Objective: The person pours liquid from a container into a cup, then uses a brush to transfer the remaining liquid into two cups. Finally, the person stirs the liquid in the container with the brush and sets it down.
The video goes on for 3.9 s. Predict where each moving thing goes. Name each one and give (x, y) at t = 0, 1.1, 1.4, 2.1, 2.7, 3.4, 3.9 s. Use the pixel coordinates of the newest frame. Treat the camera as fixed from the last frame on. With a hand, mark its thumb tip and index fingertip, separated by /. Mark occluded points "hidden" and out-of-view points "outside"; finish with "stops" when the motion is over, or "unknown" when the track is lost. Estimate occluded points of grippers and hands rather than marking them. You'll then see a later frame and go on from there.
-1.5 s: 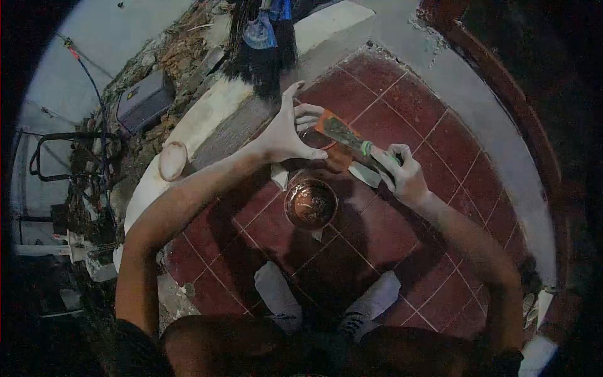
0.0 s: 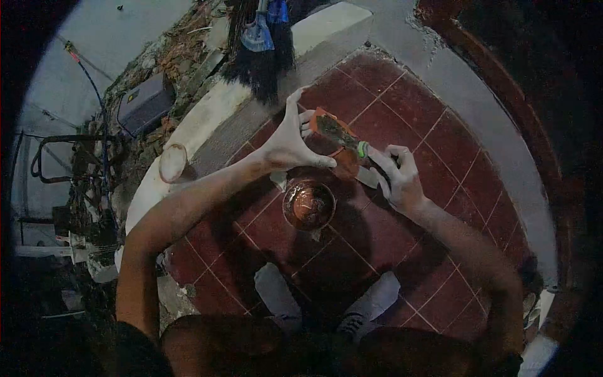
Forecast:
green-handled putty knife: (356, 146) (356, 148) (376, 150) (370, 122) (357, 137) (355, 141) (356, 145)
clear plastic cup: (332, 146) (323, 135) (313, 124) (313, 129) (312, 135) (315, 150) (315, 150)
white paint container: (309, 204) (309, 204) (309, 204) (309, 204) (309, 204) (309, 204) (324, 204)
left hand: (335, 163)/(302, 89) (326, 154)/(298, 88) (311, 137)/(278, 83) (322, 152)/(294, 78) (320, 153)/(293, 88) (292, 209)/(277, 158) (327, 231)/(316, 179)
right hand: (370, 170)/(369, 151) (368, 171)/(367, 155) (389, 168)/(386, 153) (391, 139)/(386, 120) (377, 146)/(373, 137) (376, 152)/(375, 144) (382, 156)/(379, 152)

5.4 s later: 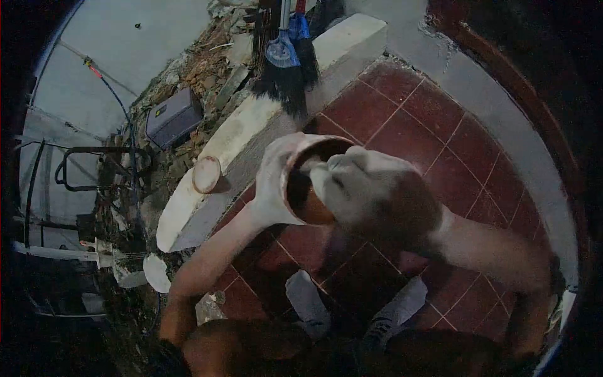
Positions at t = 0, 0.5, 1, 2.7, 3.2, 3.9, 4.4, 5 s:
green-handled putty knife: (312, 167) (316, 158) (325, 155) (318, 137) (323, 127) (327, 135) (314, 148) (317, 148)
white paint container: (311, 177) (305, 167) (315, 165) (292, 154) (296, 147) (305, 139) (307, 147) (311, 148)
left hand: (324, 203)/(316, 148) (309, 197)/(288, 128) (320, 198)/(293, 134) (254, 146)/(268, 128) (265, 145)/(264, 118) (294, 146)/(281, 90) (306, 177)/(285, 95) (304, 177)/(288, 95)
right hand: (333, 191)/(322, 171) (332, 181)/(330, 168) (343, 186)/(341, 168) (345, 180)/(343, 171) (348, 179)/(340, 148) (347, 179)/(333, 161) (350, 191)/(330, 168) (348, 179)/(331, 166)

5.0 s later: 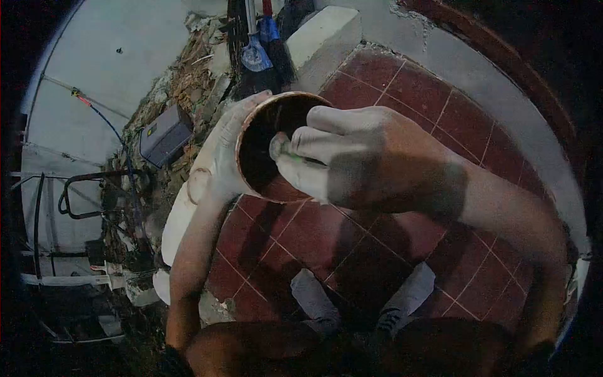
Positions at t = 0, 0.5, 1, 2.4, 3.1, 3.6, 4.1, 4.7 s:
green-handled putty knife: (280, 145) (289, 149) (294, 152) (292, 139) (292, 143) (284, 137) stops
white paint container: (281, 146) (282, 146) (283, 149) (280, 146) (277, 140) (276, 137) (272, 138) (273, 143)
left hand: (282, 176)/(255, 98) (277, 184)/(253, 102) (277, 166)/(256, 105) (283, 181)/(256, 102) (270, 155)/(233, 105) (258, 146)/(230, 111) (243, 140)/(218, 109) (239, 147)/(234, 114)
right hand: (316, 172)/(296, 161) (324, 179)/(310, 165) (325, 176)/(306, 166) (329, 169)/(325, 158) (323, 174)/(323, 165) (304, 179)/(292, 151) (308, 175)/(293, 151) (321, 179)/(318, 171)

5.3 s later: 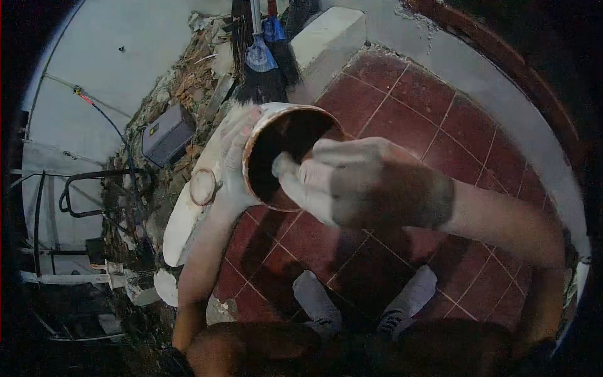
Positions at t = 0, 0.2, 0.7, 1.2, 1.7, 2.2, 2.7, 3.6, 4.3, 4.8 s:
green-handled putty knife: (284, 167) (298, 176) (319, 147) (324, 141) (319, 136) (299, 145) (300, 157) (327, 136) (333, 147) (331, 122)
white paint container: (287, 155) (286, 155) (291, 149) (291, 145) (292, 150) (289, 146) (294, 140) (308, 120) (310, 122) (306, 112)
left hand: (274, 164)/(250, 117) (283, 183)/(250, 115) (289, 172)/(257, 124) (276, 153)/(252, 117) (278, 159)/(255, 115) (280, 152)/(257, 112) (290, 153)/(271, 107) (296, 137)/(291, 95) (301, 134)/(312, 109) (301, 120)/(294, 88)
right hand: (319, 192)/(310, 187) (334, 199)/(324, 194) (342, 177)/(340, 158) (353, 169)/(347, 155) (355, 170)/(340, 160) (328, 175)/(306, 157) (327, 182)/(327, 175) (357, 149)/(365, 134) (353, 164)/(354, 152) (357, 140)/(361, 129)

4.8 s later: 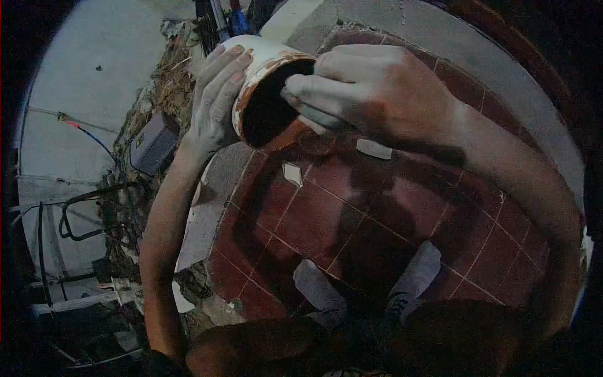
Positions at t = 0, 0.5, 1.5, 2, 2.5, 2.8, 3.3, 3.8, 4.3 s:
green-handled putty knife: (287, 94) (306, 115) (343, 145) (337, 130) (327, 127) (328, 128) (343, 135) (357, 135) (345, 122)
white paint container: (267, 91) (273, 99) (296, 117) (298, 117) (297, 117) stops
left hand: (266, 102)/(245, 68) (275, 114)/(275, 88) (295, 134)/(309, 125) (298, 134)/(310, 122) (293, 130)/(299, 109) (290, 132)/(299, 115) (286, 132)/(295, 115) (286, 129)/(295, 112) (295, 136)/(293, 107)
right hand: (318, 109)/(321, 97) (328, 120)/(325, 111) (370, 159)/(351, 148) (352, 138)/(337, 125) (337, 139)/(332, 125) (340, 132)/(331, 122) (371, 142)/(357, 134) (384, 149)/(373, 132) (360, 138)/(355, 112)

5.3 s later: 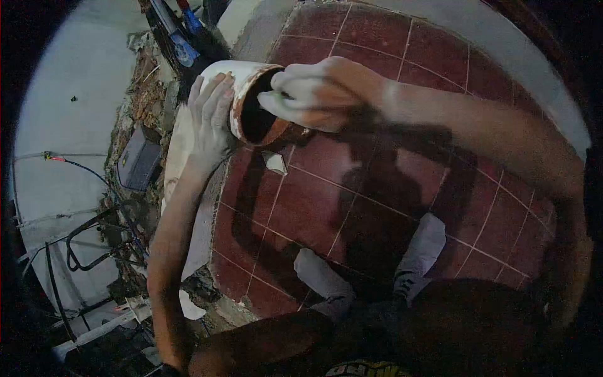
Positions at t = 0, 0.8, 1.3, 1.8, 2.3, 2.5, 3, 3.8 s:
green-handled putty knife: (269, 97) (303, 106) (304, 99) (307, 99) (316, 104) (320, 104) (323, 92) (302, 100)
white paint container: (245, 98) (254, 109) stops
left hand: (252, 117)/(230, 86) (263, 122)/(273, 100) (264, 128)/(276, 103) (263, 125)/(273, 103) (258, 125)/(271, 100) stops
right hand: (289, 106)/(277, 97) (297, 119)/(299, 97) (290, 110)/(294, 106) (303, 106)/(307, 98) (314, 114)/(321, 103) (324, 106)/(330, 99) (327, 91)/(332, 89) (297, 103)/(312, 100)

